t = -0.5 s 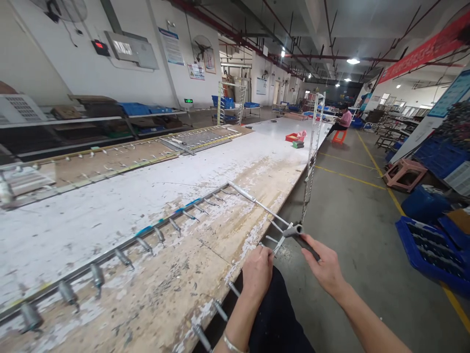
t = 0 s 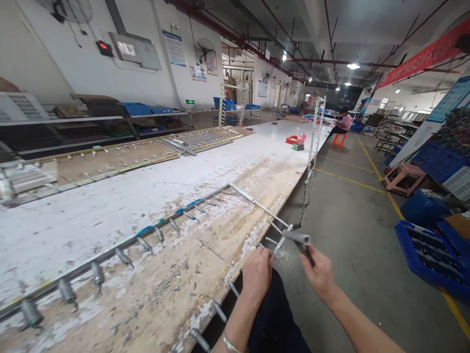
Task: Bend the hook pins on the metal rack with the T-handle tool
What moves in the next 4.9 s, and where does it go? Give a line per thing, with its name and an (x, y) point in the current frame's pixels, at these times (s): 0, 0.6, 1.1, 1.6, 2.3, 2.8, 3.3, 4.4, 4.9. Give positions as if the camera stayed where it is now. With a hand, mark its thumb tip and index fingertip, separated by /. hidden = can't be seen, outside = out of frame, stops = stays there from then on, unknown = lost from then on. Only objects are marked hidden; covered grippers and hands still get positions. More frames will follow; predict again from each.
metal T-handle pipe tool: (300, 241) (296, 238) (288, 251) (291, 246) (289, 248) (298, 249) (287, 254) (291, 243) (309, 246)
right hand: (303, 254)/(298, 239) (302, 254)/(296, 239) (299, 261)/(292, 245) (298, 257)/(291, 243) (297, 261)/(290, 246) (301, 261)/(294, 246) (296, 262)/(288, 249) (300, 258)/(294, 243) (311, 259)/(305, 249)

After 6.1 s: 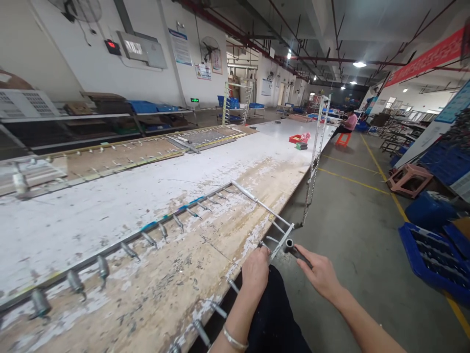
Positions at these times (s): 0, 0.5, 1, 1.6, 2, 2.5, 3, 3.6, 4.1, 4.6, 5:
metal T-handle pipe tool: (292, 249) (301, 235) (293, 246) (287, 250) (287, 252) (300, 238) (303, 242) (304, 264) (307, 263) (306, 239) (309, 225)
left hand: (266, 253)/(267, 257) (266, 253)/(267, 257) (266, 254)/(267, 257) (266, 255)/(268, 257) (264, 257)/(268, 258) (266, 255)/(268, 258) (265, 253)/(267, 255) (257, 241)/(259, 249) (260, 250)/(256, 241) (273, 240)/(275, 243) (274, 241)/(274, 244)
right hand: (300, 258)/(293, 245) (306, 252)/(300, 238) (299, 255)/(293, 243) (299, 259)/(292, 244) (296, 261)/(288, 247) (303, 254)/(297, 239) (306, 259)/(302, 242) (309, 275)/(304, 263) (315, 275)/(308, 262) (312, 251)/(308, 241) (312, 241)/(312, 228)

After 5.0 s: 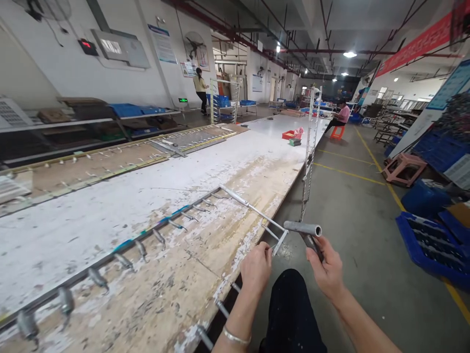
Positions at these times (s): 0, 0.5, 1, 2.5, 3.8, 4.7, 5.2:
metal T-handle pipe tool: (305, 232) (297, 241) (292, 250) (293, 235) (282, 247) (294, 243) (298, 242)
right hand: (309, 250)/(308, 235) (303, 257)/(297, 241) (301, 261)/(293, 247) (300, 251)/(293, 235) (294, 258)/(285, 243) (302, 260)/(297, 243) (304, 259)/(300, 241)

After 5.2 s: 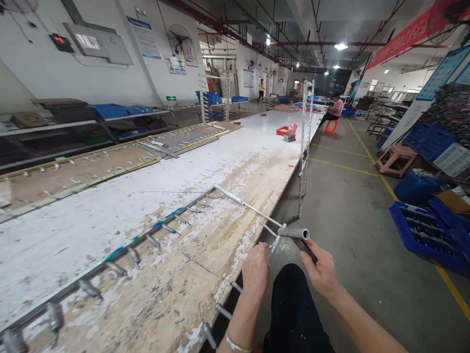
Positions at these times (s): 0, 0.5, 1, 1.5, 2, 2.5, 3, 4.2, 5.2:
metal T-handle pipe tool: (297, 237) (284, 243) (286, 235) (300, 232) (291, 243) (299, 241) (303, 252) (303, 234) (291, 223)
left hand: (266, 249)/(268, 251) (265, 252)/(269, 252) (264, 253)/(269, 253) (263, 254)/(268, 252) (263, 253)/(267, 252) (262, 251)/(266, 252) (255, 244)/(257, 249) (270, 238)/(271, 235) (270, 238)/(272, 238)
right hand: (303, 253)/(299, 237) (297, 253)/(288, 238) (297, 251)/(289, 237) (304, 248)/(297, 233) (299, 255)/(291, 241) (304, 258)/(297, 242) (310, 264)/(305, 251) (306, 245)/(302, 237) (301, 236)/(294, 223)

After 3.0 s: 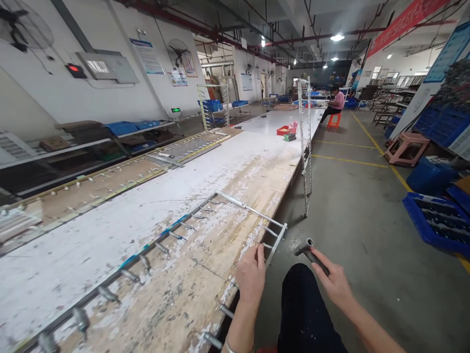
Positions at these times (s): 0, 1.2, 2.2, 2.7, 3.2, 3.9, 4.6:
metal T-handle pipe tool: (307, 251) (306, 232) (293, 222) (292, 237) (302, 241) (290, 230) (297, 225)
left hand: (258, 246)/(261, 250) (273, 239)/(275, 236) (274, 239)/(276, 239) (274, 236)/(277, 236) (271, 236)/(275, 238) (273, 241)/(274, 242) (273, 240)/(274, 242)
right hand: (314, 263)/(309, 250) (309, 244)/(305, 236) (303, 235)/(296, 222) (300, 247)/(291, 236) (309, 250)/(305, 239) (299, 241)/(293, 229) (303, 238)/(298, 225)

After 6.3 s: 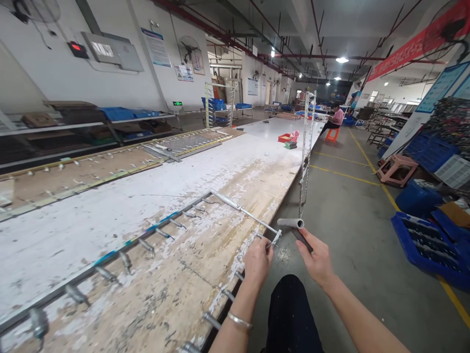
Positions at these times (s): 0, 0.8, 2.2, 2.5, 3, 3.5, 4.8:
metal T-handle pipe tool: (294, 227) (281, 238) (281, 240) (289, 231) (287, 233) (293, 230) (295, 227)
left hand: (268, 248)/(270, 249) (267, 244)/(269, 248) (267, 244)/(270, 248) (268, 244)/(269, 247) (267, 244)/(269, 248) (267, 243)/(269, 248) (258, 249)/(257, 248)
right hand: (298, 243)/(292, 228) (292, 247)/(284, 234) (294, 249)/(286, 236) (297, 246)/(290, 231) (295, 246)/(287, 233) (298, 245)/(292, 231) (301, 240)/(298, 228)

